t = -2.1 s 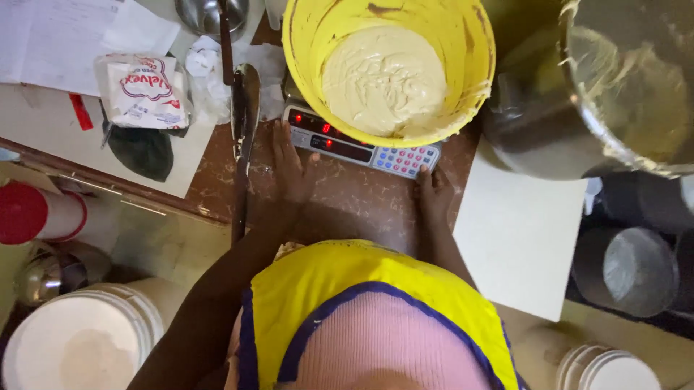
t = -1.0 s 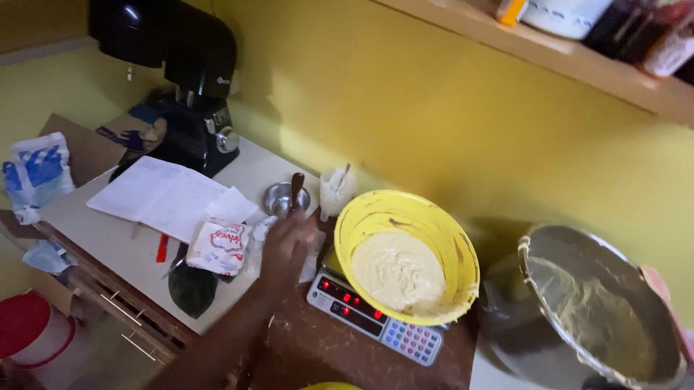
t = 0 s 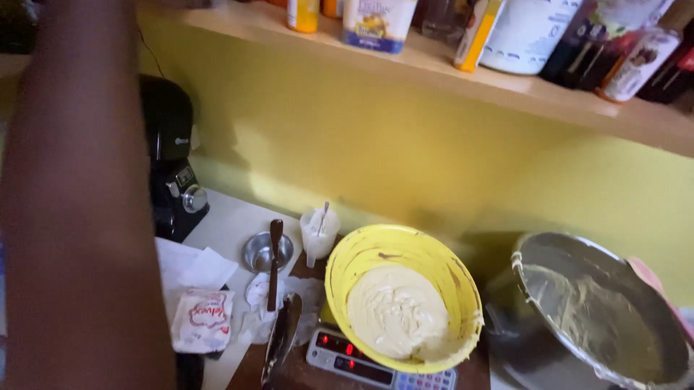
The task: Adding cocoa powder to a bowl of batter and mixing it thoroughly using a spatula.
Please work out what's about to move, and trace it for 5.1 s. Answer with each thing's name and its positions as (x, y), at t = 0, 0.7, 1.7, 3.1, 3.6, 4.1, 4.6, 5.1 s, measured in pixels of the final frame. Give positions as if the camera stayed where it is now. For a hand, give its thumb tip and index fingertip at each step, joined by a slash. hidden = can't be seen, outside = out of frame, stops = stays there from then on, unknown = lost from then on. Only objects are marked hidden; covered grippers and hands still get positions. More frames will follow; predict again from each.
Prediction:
clear plastic jar of cocoa powder: hidden outside outside outside outside (351, 370) (332, 325) (324, 322)
blue jar lid: hidden (401, 374) outside outside stops
small cocoa-coated spoon: hidden hidden hidden outside outside (406, 367) (430, 298) (427, 300)
left hand: (266, 5)/outside outside/(349, 342) outside outside outside/(330, 388) (304, 383)/(321, 346) (282, 343)/(288, 313) (276, 338)/(282, 308)
right hand: (494, 374)/(479, 361) (446, 361)/(410, 327) outside outside outside (413, 368)/(402, 367) (448, 305)/(445, 296) (436, 307)/(433, 302)

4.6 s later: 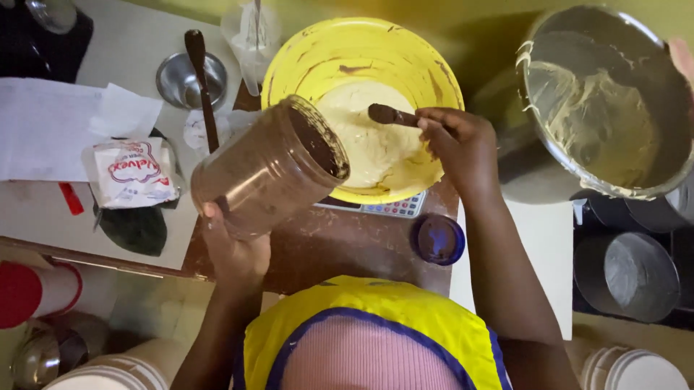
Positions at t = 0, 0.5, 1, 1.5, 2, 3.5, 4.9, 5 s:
clear plastic jar of cocoa powder: (270, 168) (258, 166) (289, 178) (287, 175) (266, 169) (290, 183) (264, 176) (265, 176)
small cocoa-coated spoon: (399, 117) (398, 119) (351, 157) (360, 174) (394, 121) (351, 186) (404, 122) (405, 122)
left hand: (200, 200)/(208, 160) (190, 196)/(199, 156) (224, 194)/(235, 158) (218, 193)/(232, 160) (200, 195)/(211, 160) (228, 205)/(236, 172) (187, 200)/(214, 160) (189, 201)/(216, 164)
right hand: (422, 124)/(419, 112) (409, 126)/(404, 121) (357, 157)/(353, 157) (379, 164)/(365, 161) (417, 124)/(413, 116) (360, 191)/(348, 197) (418, 122)/(416, 121) (418, 124)/(416, 123)

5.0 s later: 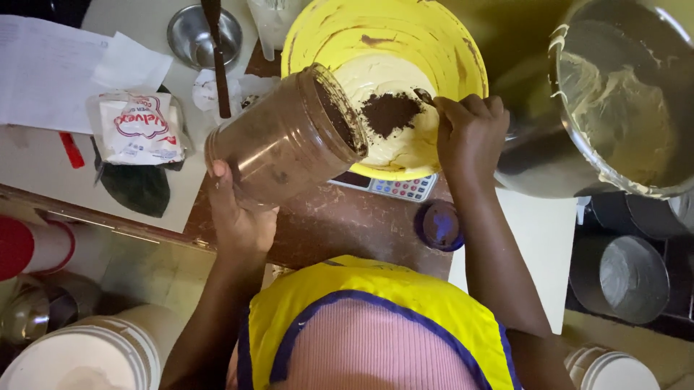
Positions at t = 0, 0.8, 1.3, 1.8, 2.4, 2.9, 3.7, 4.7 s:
clear plastic jar of cocoa powder: (286, 139) (317, 144) (299, 133) (289, 135) (287, 133) (300, 137) (323, 156) (273, 148)
small cocoa-coated spoon: (429, 100) (428, 106) (427, 110) (429, 104) (425, 105) (412, 111) hidden (427, 113)
left hand: (209, 155)/(236, 121) (250, 157)/(274, 129) (223, 151)/(252, 118) (211, 148)/(240, 117) (209, 148)/(238, 116) (230, 152)/(251, 120) (268, 169)/(276, 136) (206, 162)/(221, 130)
right hand: (443, 103)/(440, 102) (401, 152)/(386, 152) (468, 106)/(459, 98) (446, 103)/(444, 101) (446, 106)/(441, 101) (442, 117)/(435, 110) (397, 170)/(377, 155) (440, 116)/(438, 110)

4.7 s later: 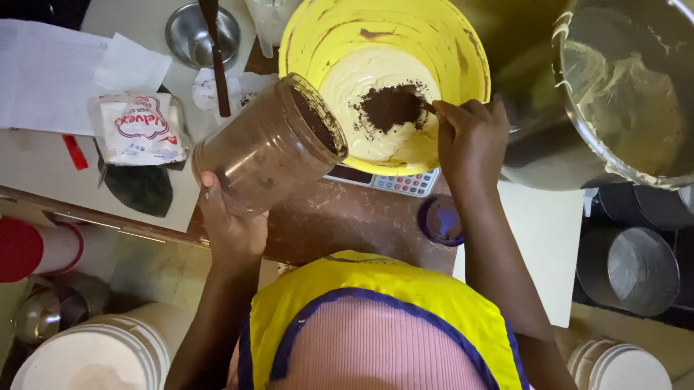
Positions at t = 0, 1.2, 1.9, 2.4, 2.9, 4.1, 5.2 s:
clear plastic jar of cocoa powder: (271, 146) (286, 177) (287, 169) (281, 169) (286, 175) (377, 239) (375, 227)
blue jar lid: (441, 220) (441, 220) (441, 220) (441, 220) (441, 220) (467, 209) (448, 217)
small cocoa-coated spoon: (426, 106) (378, 159) (414, 125) (432, 109) (408, 151) (418, 221) hidden
left hand: (203, 162)/(218, 130) (219, 194)/(246, 158) (218, 184)/(223, 154) (210, 181)/(226, 146) (216, 195)/(240, 160) (316, 225)/(356, 216) (339, 234)/(325, 161)
right hand: (440, 109)/(438, 104) (408, 162)/(402, 150) (455, 124)/(445, 114) (452, 112)/(449, 109) (446, 154)/(438, 145) (466, 282)/(515, 249) (433, 247)/(454, 187)

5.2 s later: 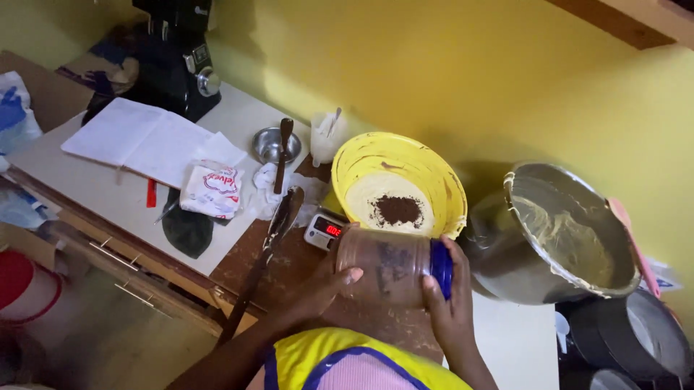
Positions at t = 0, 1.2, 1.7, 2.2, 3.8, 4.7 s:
yellow plastic bowl of batter: (399, 188) (399, 188) (399, 188) (399, 188) (390, 223) (376, 273)
digital kitchen scale: (332, 225) (332, 225) (332, 225) (384, 218) (382, 209) (382, 209)
right hand: (430, 279)/(445, 242) (444, 311)/(442, 301) (417, 288)/(408, 288) (411, 284)/(405, 283) (470, 320)/(450, 300) (453, 382)/(450, 367)

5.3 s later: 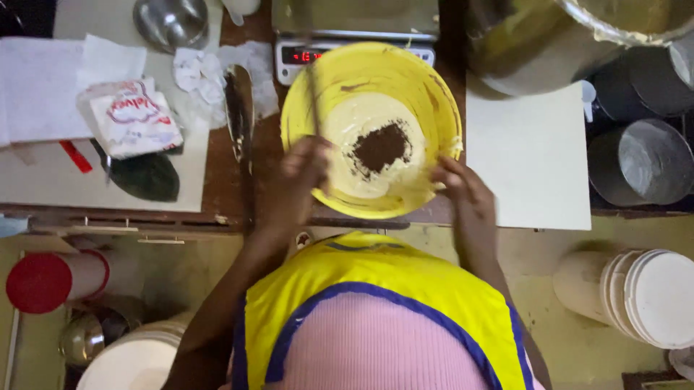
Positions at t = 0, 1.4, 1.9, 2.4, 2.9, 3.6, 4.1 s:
small dark brown spatula: (314, 103) (444, 175) (418, 178) (390, 174) (399, 173) (395, 165) (423, 173)
left hand: (320, 151)/(324, 151) (303, 185)/(302, 175) (305, 179)/(307, 176) (307, 178)/(311, 174) (304, 173)/(310, 171) (308, 131)/(312, 137) (302, 132)/(303, 147)
right hand: (450, 183)/(444, 160) (489, 197)/(474, 183) (430, 179)/(427, 176) (412, 195)/(401, 180) (419, 188)/(411, 179) (418, 181)/(406, 169) (465, 196)/(451, 181)

